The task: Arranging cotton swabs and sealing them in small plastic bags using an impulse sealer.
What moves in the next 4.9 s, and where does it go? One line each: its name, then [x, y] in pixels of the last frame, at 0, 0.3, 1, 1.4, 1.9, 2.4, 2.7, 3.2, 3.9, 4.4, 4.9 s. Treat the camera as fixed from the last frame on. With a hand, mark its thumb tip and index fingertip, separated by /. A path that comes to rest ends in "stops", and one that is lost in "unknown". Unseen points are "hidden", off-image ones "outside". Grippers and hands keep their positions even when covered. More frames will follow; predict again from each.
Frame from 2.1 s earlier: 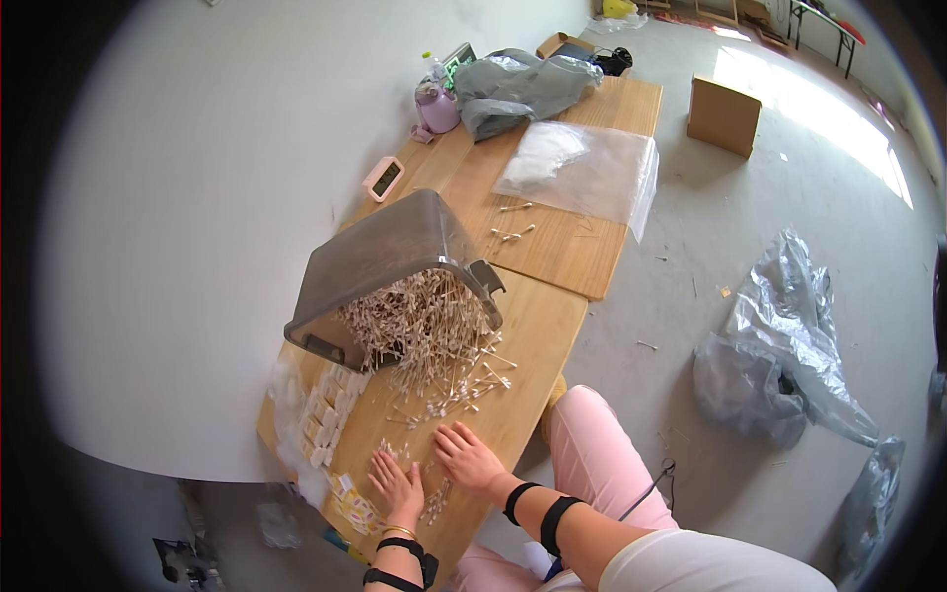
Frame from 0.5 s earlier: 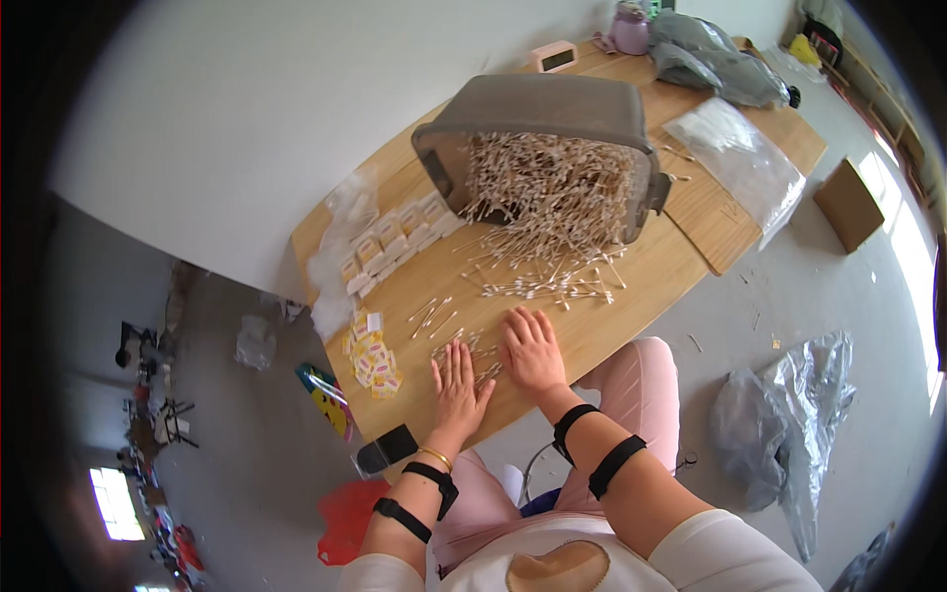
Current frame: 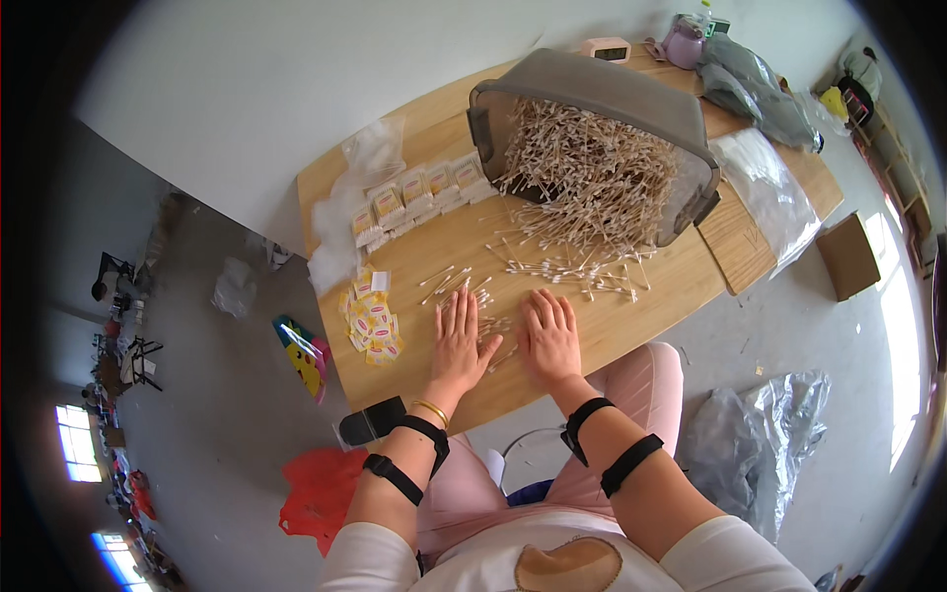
right hand: [522, 328]/[528, 302] [527, 328]/[531, 301] [527, 327]/[531, 299] [527, 328]/[530, 299] [525, 327]/[529, 298] [526, 325]/[530, 299] [527, 326]/[530, 299] [514, 337]/[528, 298] [523, 335]/[529, 300] [509, 309]/[509, 302] [491, 300]/[494, 292]

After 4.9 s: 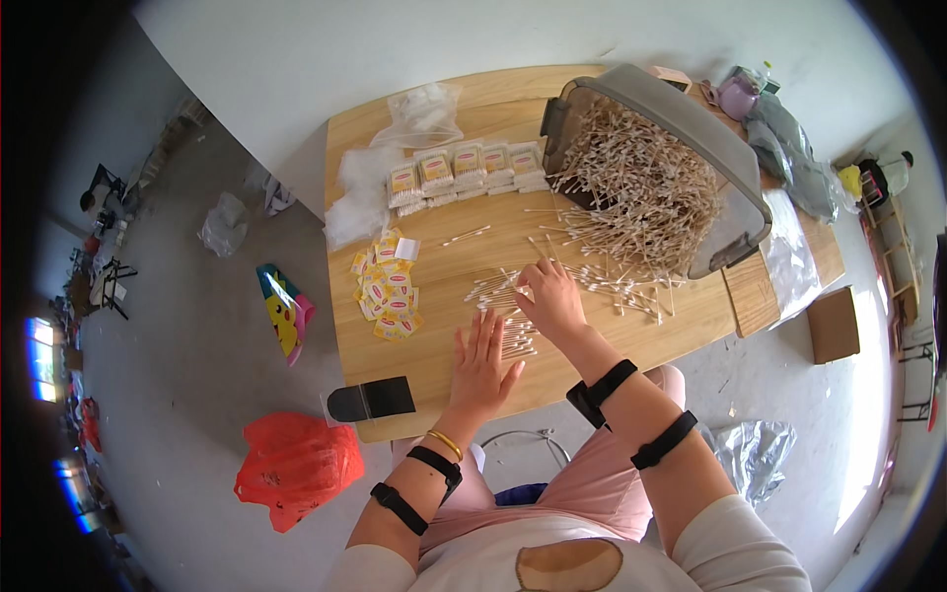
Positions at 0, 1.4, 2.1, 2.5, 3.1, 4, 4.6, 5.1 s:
left hand: [521, 363]/[499, 318] [497, 291]/[488, 258] [522, 319]/[490, 270] [530, 338]/[501, 285] [496, 331]/[464, 290] [471, 303]/[444, 270] [523, 359]/[494, 311] unknown
right hand: [518, 294]/[523, 286] [503, 286]/[493, 257] [561, 327]/[563, 307] [556, 326]/[558, 306] [506, 325]/[498, 293] [527, 287]/[520, 263] [572, 331]/[573, 309] [561, 328]/[563, 308]

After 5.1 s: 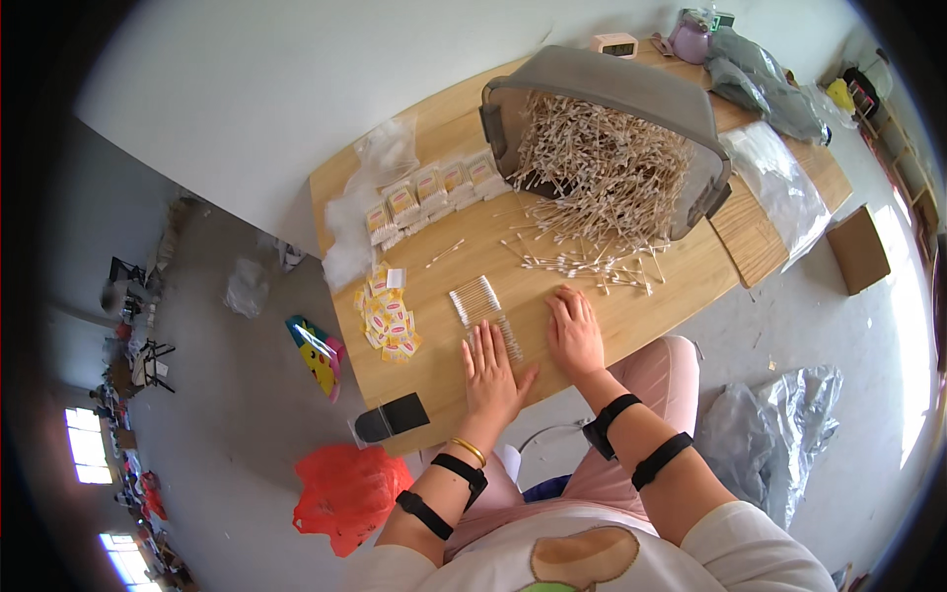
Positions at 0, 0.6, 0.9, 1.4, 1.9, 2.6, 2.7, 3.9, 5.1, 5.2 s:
single cotton swab: [445, 253] [445, 253] [445, 253] [443, 251] [458, 268] hidden hidden hidden hidden hidden

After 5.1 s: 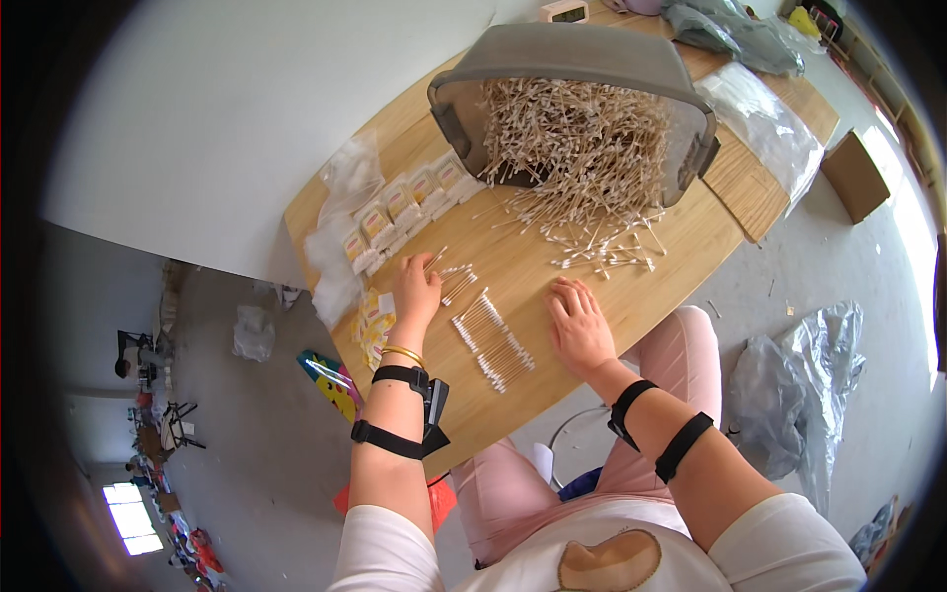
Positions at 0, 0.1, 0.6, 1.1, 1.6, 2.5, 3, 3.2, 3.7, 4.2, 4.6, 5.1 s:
batch of cotton swabs: [493, 340] [493, 340] [493, 340] [493, 340] [493, 340] [473, 331] stops
small bunch of cotton swabs: hidden hidden hidden hidden hidden hidden hidden hidden [578, 252] [540, 250] [514, 258] [468, 254]
left hand: [433, 272]/[427, 256] [434, 271]/[427, 257] [468, 309]/[461, 310] [436, 269]/[431, 261] [458, 273]/[453, 272] [444, 284]/[422, 263] [494, 298]/[451, 272] [507, 278]/[465, 250] [571, 267]/[564, 247] [525, 260]/[519, 255] [498, 269]/[492, 260] [453, 267]/[448, 259]
right hand: [554, 324]/[551, 296] [553, 326]/[549, 298] [556, 324]/[548, 299] [554, 325]/[550, 299] [558, 325]/[556, 298] [454, 282]/[444, 260] [572, 323]/[564, 299] [568, 328]/[561, 308] [559, 335]/[551, 310] [557, 339]/[550, 313] [543, 272]/[546, 243] [573, 243]/[574, 225]

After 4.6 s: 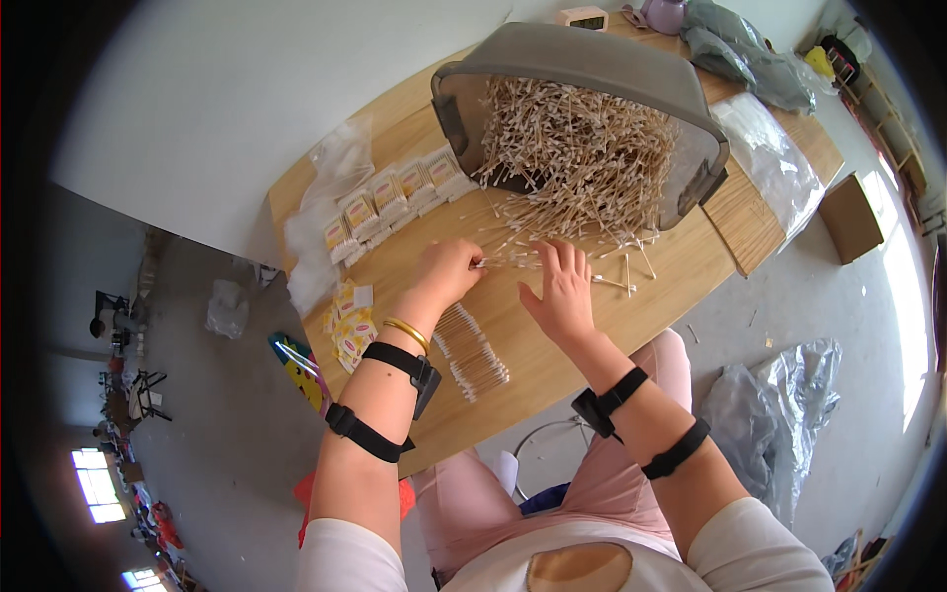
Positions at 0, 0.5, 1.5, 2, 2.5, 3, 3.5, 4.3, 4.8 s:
batch of cotton swabs: [468, 349] [468, 349] [468, 349] [468, 349] [468, 349] [468, 349] [468, 349] [460, 330] [458, 331]
small bunch of cotton swabs: [500, 263] [453, 253] [434, 250] [431, 260] [443, 260] [429, 269] [431, 266] [429, 259] hidden
left hand: [483, 273]/[477, 262] [435, 265]/[431, 256] [429, 265]/[420, 261] [410, 278]/[397, 267] [443, 261]/[434, 260] [409, 266]/[408, 264] [431, 274]/[411, 253] [437, 278]/[403, 243] [462, 284]/[423, 257]
right hand: [529, 281]/[536, 252] [563, 255]/[567, 237] [537, 303]/[538, 286] stops

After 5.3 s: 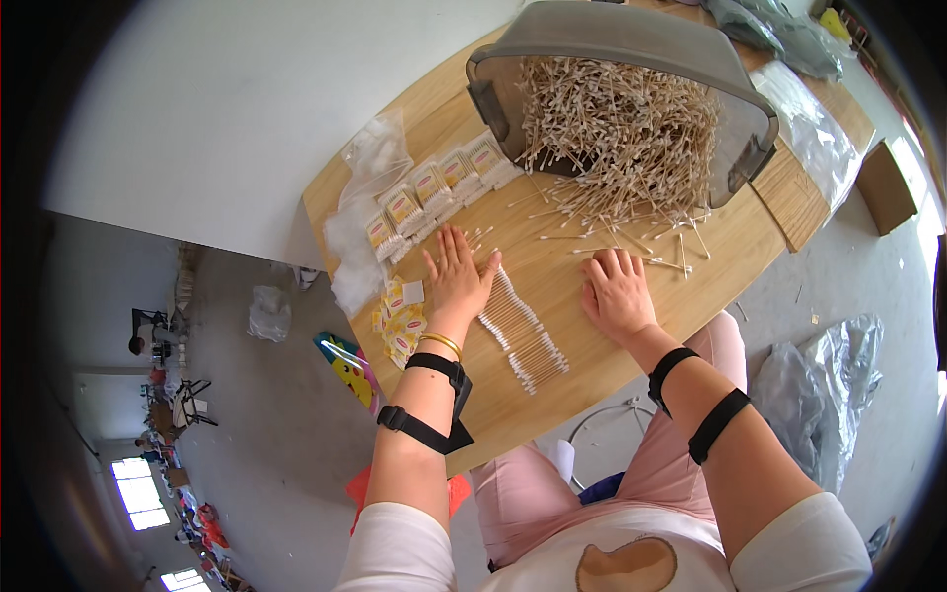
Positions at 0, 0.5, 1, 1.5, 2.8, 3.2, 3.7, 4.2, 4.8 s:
left hand: [498, 254]/[452, 227] [520, 274]/[475, 239] [508, 270]/[473, 238] [462, 273]/[428, 247] [515, 259]/[467, 231] unknown

